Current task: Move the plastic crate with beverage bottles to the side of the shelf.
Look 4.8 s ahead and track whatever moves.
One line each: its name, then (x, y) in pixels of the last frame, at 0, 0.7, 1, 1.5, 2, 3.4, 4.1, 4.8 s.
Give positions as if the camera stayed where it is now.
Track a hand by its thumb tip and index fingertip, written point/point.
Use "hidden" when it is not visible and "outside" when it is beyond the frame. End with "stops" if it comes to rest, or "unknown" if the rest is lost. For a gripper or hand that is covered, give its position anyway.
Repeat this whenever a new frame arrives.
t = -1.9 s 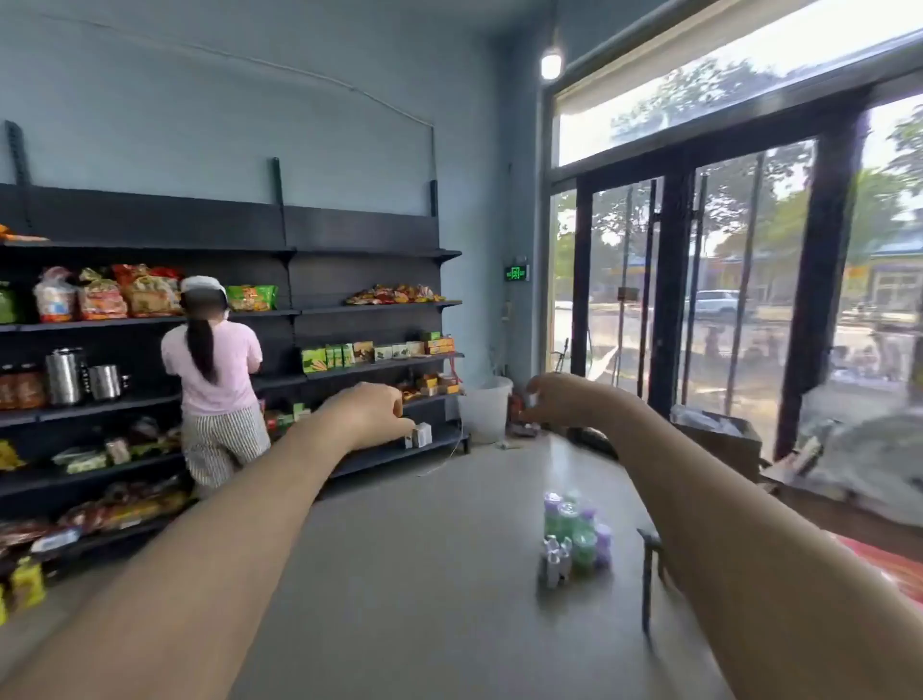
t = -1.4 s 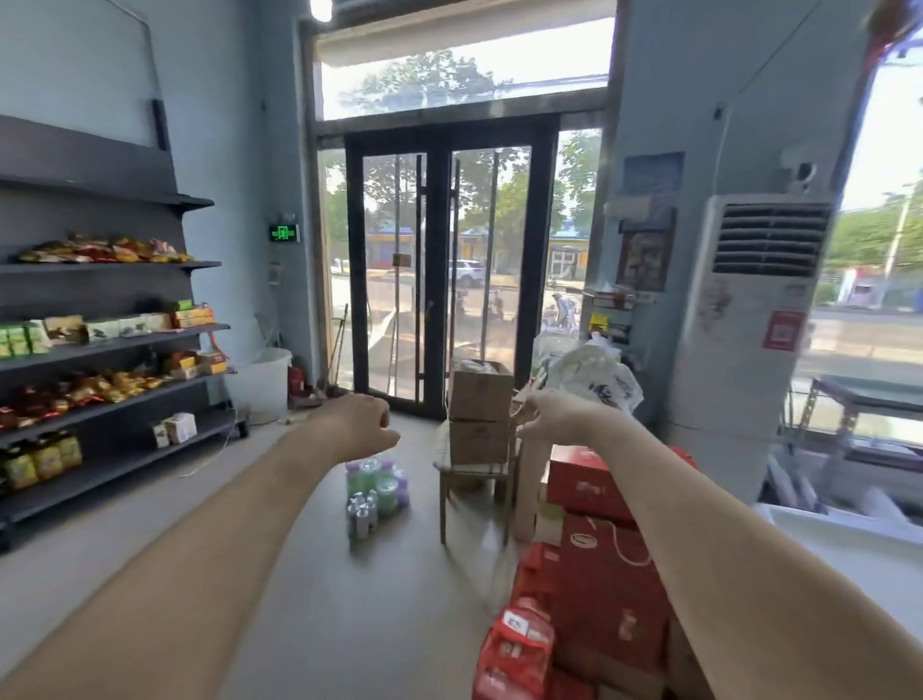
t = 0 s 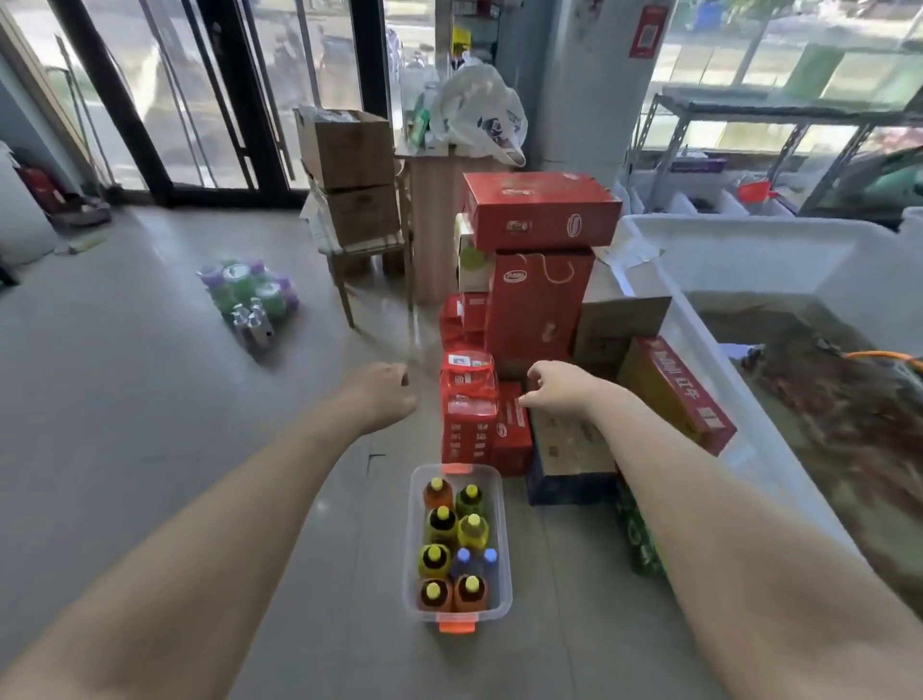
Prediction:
clear plastic crate with bottles: (457, 546) (457, 546) (457, 546) (457, 546) (456, 538) (436, 530) (411, 469) (209, 555)
orange tea bottle with yellow cap: (470, 592) (470, 592) (470, 592) (470, 592) (470, 590) (450, 584) (454, 509) (267, 574)
orange tea bottle with yellow cap: (436, 595) (436, 595) (436, 595) (436, 595) (434, 593) (411, 588) (394, 539) (204, 681)
left hand: (418, 389)/(408, 376) (422, 452)/(418, 450) (414, 487)/(411, 486) (412, 515)/(406, 510) (409, 518)/(410, 529) (384, 508)/(377, 525) (320, 428)/(314, 460) outside/(6, 664)
right hand: (515, 396)/(525, 379) (499, 463)/(507, 457) (494, 501)/(507, 497) (489, 523)/(507, 521) (499, 527)/(505, 538) (481, 507)/(491, 525) (465, 392)/(478, 422) (206, 422)/(249, 441)

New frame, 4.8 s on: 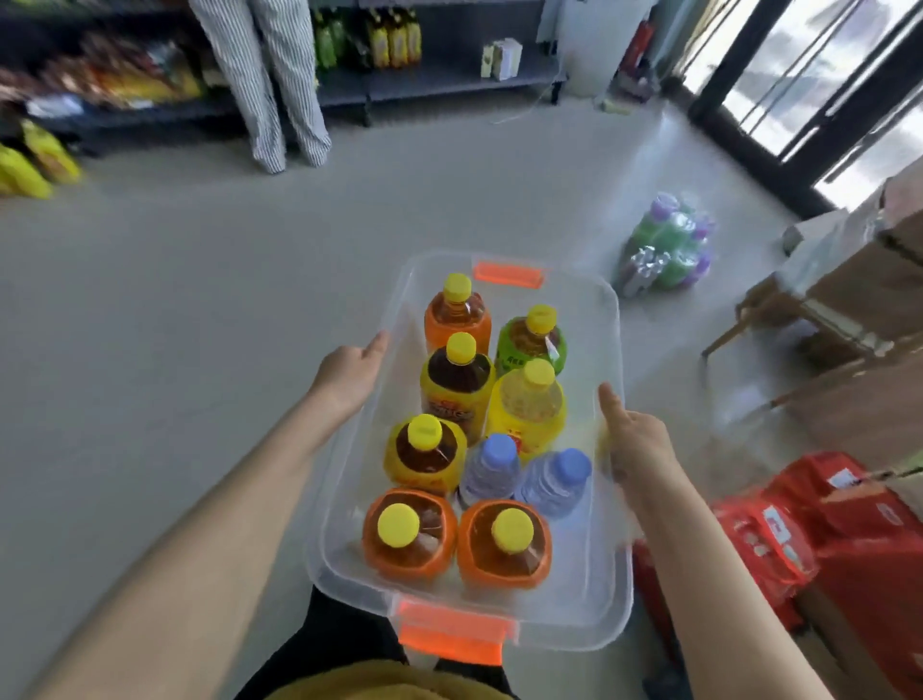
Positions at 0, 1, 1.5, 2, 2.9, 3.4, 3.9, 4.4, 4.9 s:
clear plastic crate with bottles: (483, 447) (56, 149) outside outside outside outside outside outside outside
orange tea bottle with yellow cap: (505, 543) (122, 185) outside outside outside outside outside outside outside
orange tea bottle with yellow cap: (408, 534) (72, 237) outside outside outside outside outside outside outside
left hand: (383, 326)/(372, 380) outside outside outside outside outside outside outside outside
right hand: (599, 380)/(604, 431) (103, 75)/(135, 101) outside outside outside outside outside outside outside

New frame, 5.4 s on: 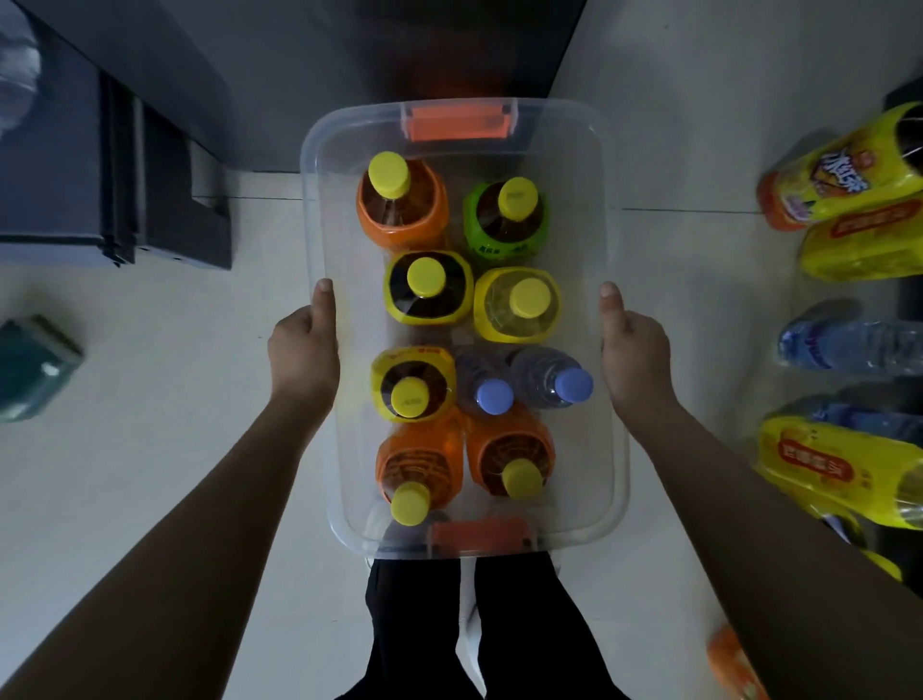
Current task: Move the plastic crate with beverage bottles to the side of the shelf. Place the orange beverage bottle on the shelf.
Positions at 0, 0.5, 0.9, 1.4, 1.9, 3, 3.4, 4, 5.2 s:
clear plastic crate with bottles: (466, 329) (482, 348) stops
orange tea bottle with yellow cap: (509, 455) (509, 457) (509, 457) (509, 457) (509, 457) (502, 455) (504, 459) (667, 617) hidden
left hand: (321, 279)/(330, 339) (320, 299)/(304, 334) (155, 333)/(164, 375) unknown
right hand: (610, 284)/(614, 350) (620, 290)/(629, 339) (731, 342)/(744, 390) outside outside (490, 489)/(513, 440) (496, 484)/(517, 436) (719, 679)/(754, 575) unknown

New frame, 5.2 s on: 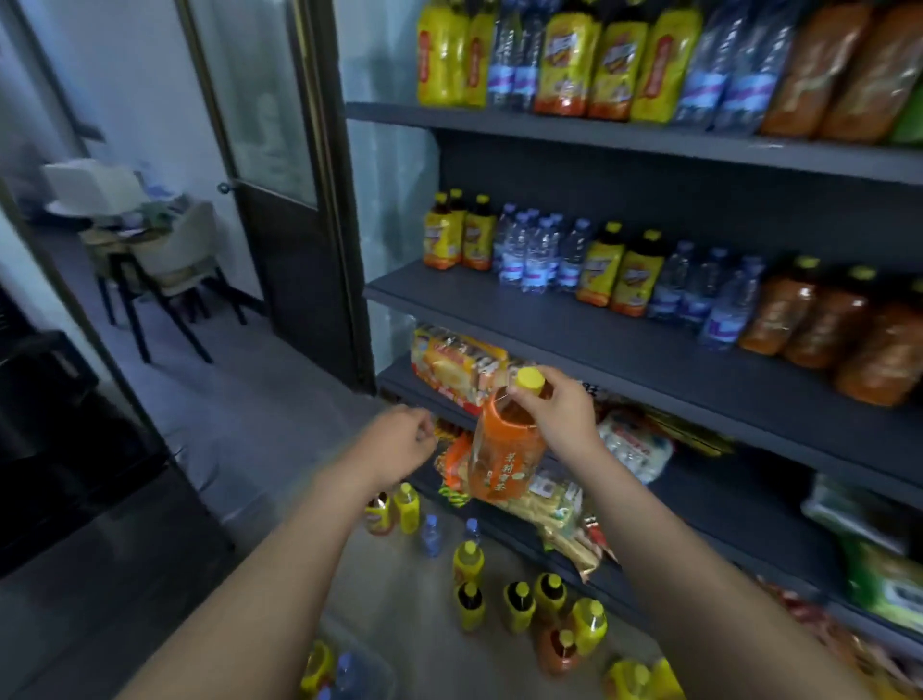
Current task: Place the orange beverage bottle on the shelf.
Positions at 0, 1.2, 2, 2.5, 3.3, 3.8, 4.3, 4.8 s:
orange tea bottle with yellow cap: (506, 440) (885, 433) (828, 340) (808, 334) (814, 353) (830, 343) (838, 336) (839, 334)
left hand: (431, 431)/(428, 430) (757, 392)/(744, 394) (750, 365)/(738, 364) (732, 390)/(723, 387) (746, 397)/(741, 383) (757, 396)/(742, 383) stops
right hand: (505, 383)/(517, 377) (914, 354)/outside (856, 292)/(868, 297) (819, 292)/(846, 291) (783, 368)/(836, 372) (801, 358)/(852, 365) stops

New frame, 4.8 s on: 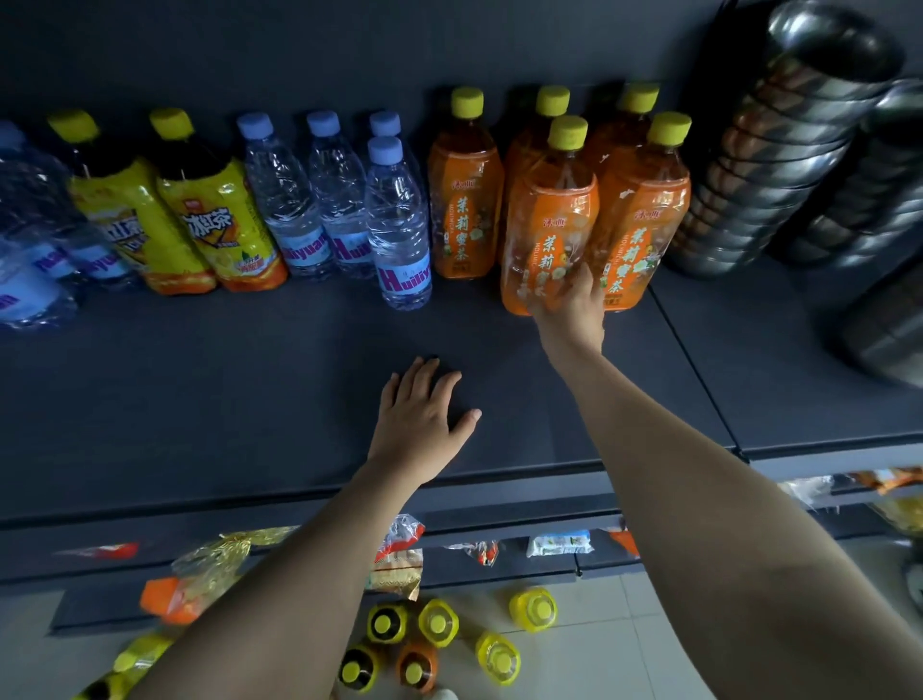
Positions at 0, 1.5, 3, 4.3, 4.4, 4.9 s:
right hand: (522, 286)/(579, 265) outside outside outside outside outside

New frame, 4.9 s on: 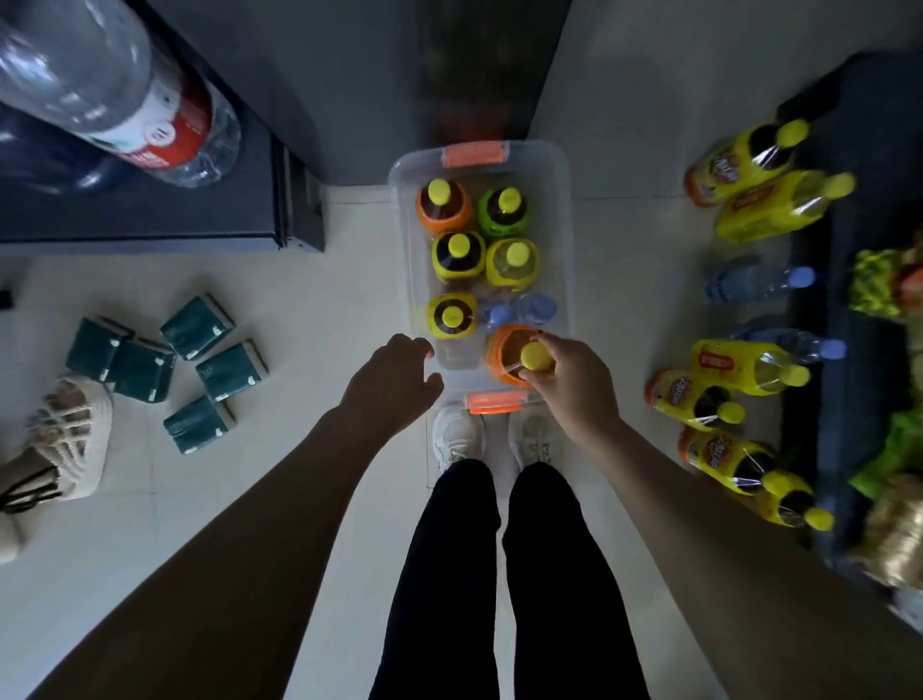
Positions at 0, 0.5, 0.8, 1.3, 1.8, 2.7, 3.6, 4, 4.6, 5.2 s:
orange tea bottle with yellow cap: (516, 355) outside hidden hidden hidden hidden hidden hidden hidden hidden
left hand: (436, 369)/(429, 343) (833, 295)/(763, 224) unknown
right hand: (518, 366)/(530, 326) outside unknown

